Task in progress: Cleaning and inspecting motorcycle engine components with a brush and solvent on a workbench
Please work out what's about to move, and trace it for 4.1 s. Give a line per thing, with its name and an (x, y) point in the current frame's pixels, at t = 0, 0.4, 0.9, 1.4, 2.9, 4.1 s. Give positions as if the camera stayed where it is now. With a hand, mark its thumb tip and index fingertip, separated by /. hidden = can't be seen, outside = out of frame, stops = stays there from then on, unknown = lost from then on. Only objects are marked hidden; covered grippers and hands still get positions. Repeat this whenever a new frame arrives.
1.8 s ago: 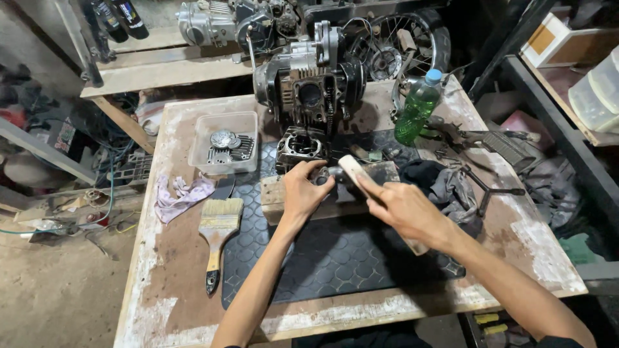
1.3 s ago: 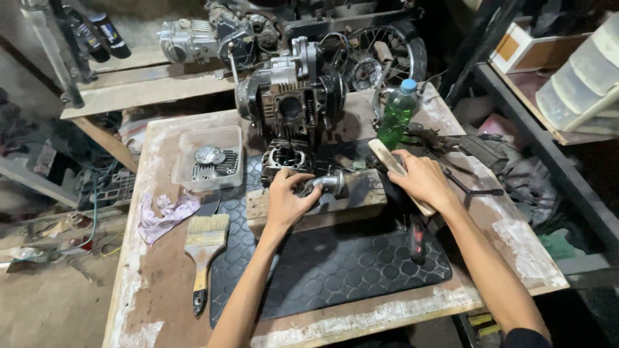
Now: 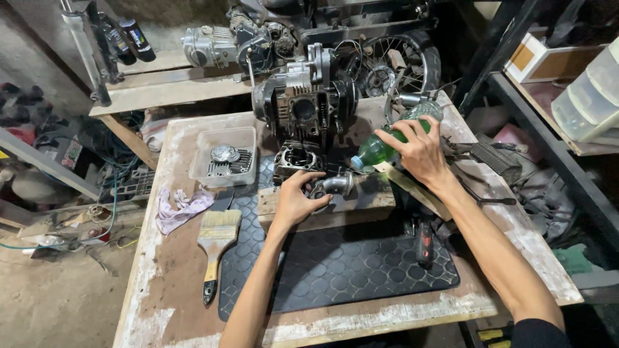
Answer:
wooden-handled wire brush: (413, 190) (413, 190) (413, 190) (413, 188) (367, 201) (356, 178)
green plastic bottle with blue cap: (395, 140) (391, 143) (402, 129) stops
right hand: (399, 137)/(381, 130) (400, 149)/(385, 130) (396, 131)/(410, 112) (400, 183)/(407, 167) (366, 215)/(354, 188) (355, 190)/(347, 163)

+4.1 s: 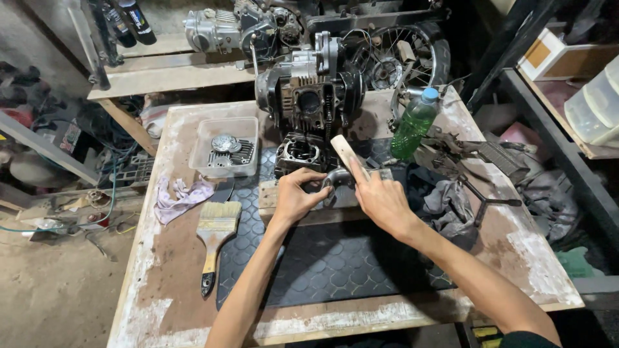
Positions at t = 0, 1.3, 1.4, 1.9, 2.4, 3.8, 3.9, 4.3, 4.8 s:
wooden-handled wire brush: (360, 175) (357, 203) (365, 208) (340, 185) (365, 211) (344, 186) (339, 178) (353, 187) (347, 183)
right hand: (358, 187)/(351, 159) (357, 216)/(348, 189) (367, 219)/(358, 193) (337, 194)/(331, 168) (365, 227)/(358, 200) (344, 193)/(335, 169) (338, 184)/(329, 160) (353, 200)/(346, 178) (344, 190)/(338, 167)

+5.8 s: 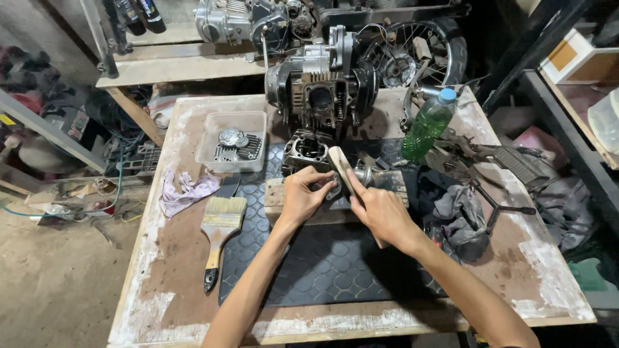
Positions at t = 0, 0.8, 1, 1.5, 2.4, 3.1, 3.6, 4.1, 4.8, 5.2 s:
wooden-handled wire brush: (356, 191) (373, 202) (354, 179) (379, 185) (370, 184) (359, 171) (381, 197) (354, 167) (357, 172) (375, 177)
left hand: (334, 183)/(334, 173) (335, 183)/(335, 172) (334, 183)/(334, 172) (337, 189)/(336, 174) (347, 203)/(345, 179) stops
right hand: (352, 201)/(346, 174) (368, 214)/(360, 183) (351, 187)/(344, 162) (378, 193)/(373, 165) (367, 194)/(364, 174) (351, 178)/(349, 155) (379, 210)/(375, 188) (344, 173)/(346, 161) (353, 180)/(343, 154) (370, 182)/(360, 156)

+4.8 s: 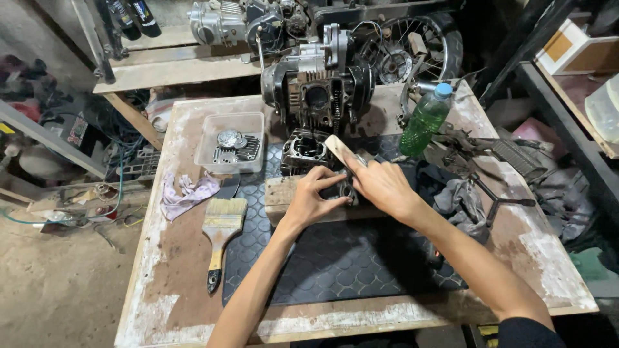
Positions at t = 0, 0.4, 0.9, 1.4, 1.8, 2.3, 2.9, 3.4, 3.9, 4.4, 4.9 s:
wooden-handled wire brush: (358, 171) (375, 176) (365, 175) (376, 187) (370, 180) (379, 183) (363, 167) (396, 190) (375, 174) (388, 186) (397, 195)
curved metal intake pipe: (346, 185) (348, 181) (347, 182) (348, 180) (346, 179) (348, 179) (347, 179) (350, 173) stops
right hand: (354, 179)/(343, 153) (371, 181)/(360, 155) (358, 183)/(351, 157) (377, 199)/(366, 170) (367, 191)/(360, 165) (376, 194)/(369, 168) (361, 174)/(350, 150) (394, 200)/(384, 174) (374, 186)/(362, 156) (387, 196)/(377, 166) (392, 204)/(386, 172)

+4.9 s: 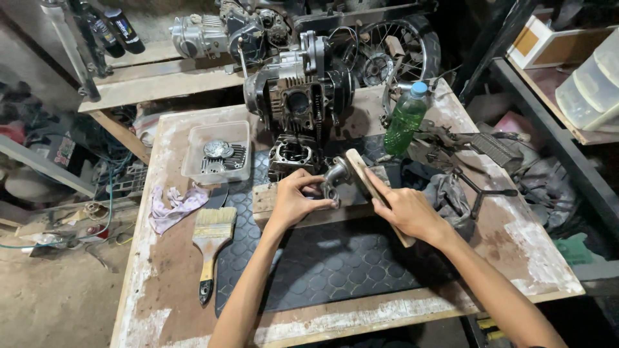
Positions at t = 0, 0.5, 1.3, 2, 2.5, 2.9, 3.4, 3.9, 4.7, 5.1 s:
wooden-handled wire brush: (378, 194) (370, 184) (363, 188) (362, 179) (357, 171) (372, 177) (376, 185) (370, 187) (360, 175) (379, 190)
curved metal intake pipe: (334, 176) (336, 184) (329, 185) (331, 183) (333, 193) (343, 190) (338, 185) (334, 185) stops
left hand: (334, 204)/(324, 181) (316, 187)/(324, 172) (319, 180)/(314, 164) (329, 198)/(323, 173) (344, 211)/(342, 182) (348, 203)/(348, 190) (335, 206)/(342, 186) (331, 208)/(338, 188) (328, 196)/(337, 179) (330, 198)/(337, 181)
right hand: (373, 203)/(366, 173) (367, 192)/(361, 160) (359, 197)/(355, 163) (358, 188)/(357, 155) (353, 179)/(348, 149) (371, 185)/(364, 154) (372, 189)/(366, 161) (367, 196)/(356, 173) (354, 182)/(346, 164) (382, 199)/(371, 179)

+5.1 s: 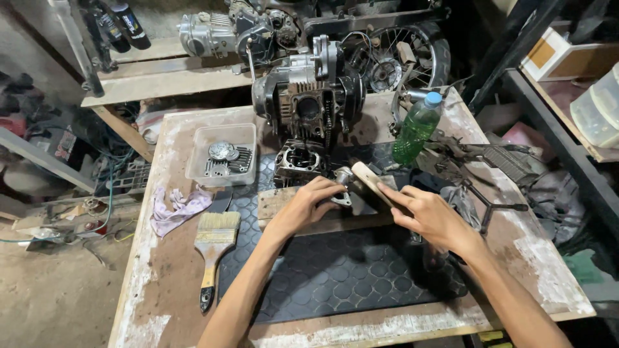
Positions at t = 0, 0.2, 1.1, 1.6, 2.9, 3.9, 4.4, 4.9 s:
wooden-handled wire brush: (390, 199) (369, 182) (381, 190) (361, 173) (389, 202) (390, 206) (371, 188) (399, 207)
right hand: (393, 209)/(382, 187) (366, 189)/(358, 172) (377, 198)/(365, 179) (358, 178)/(345, 161) (386, 214)/(377, 190) (393, 216)/(381, 198) (373, 197)/(357, 179) (397, 216)/(385, 197)

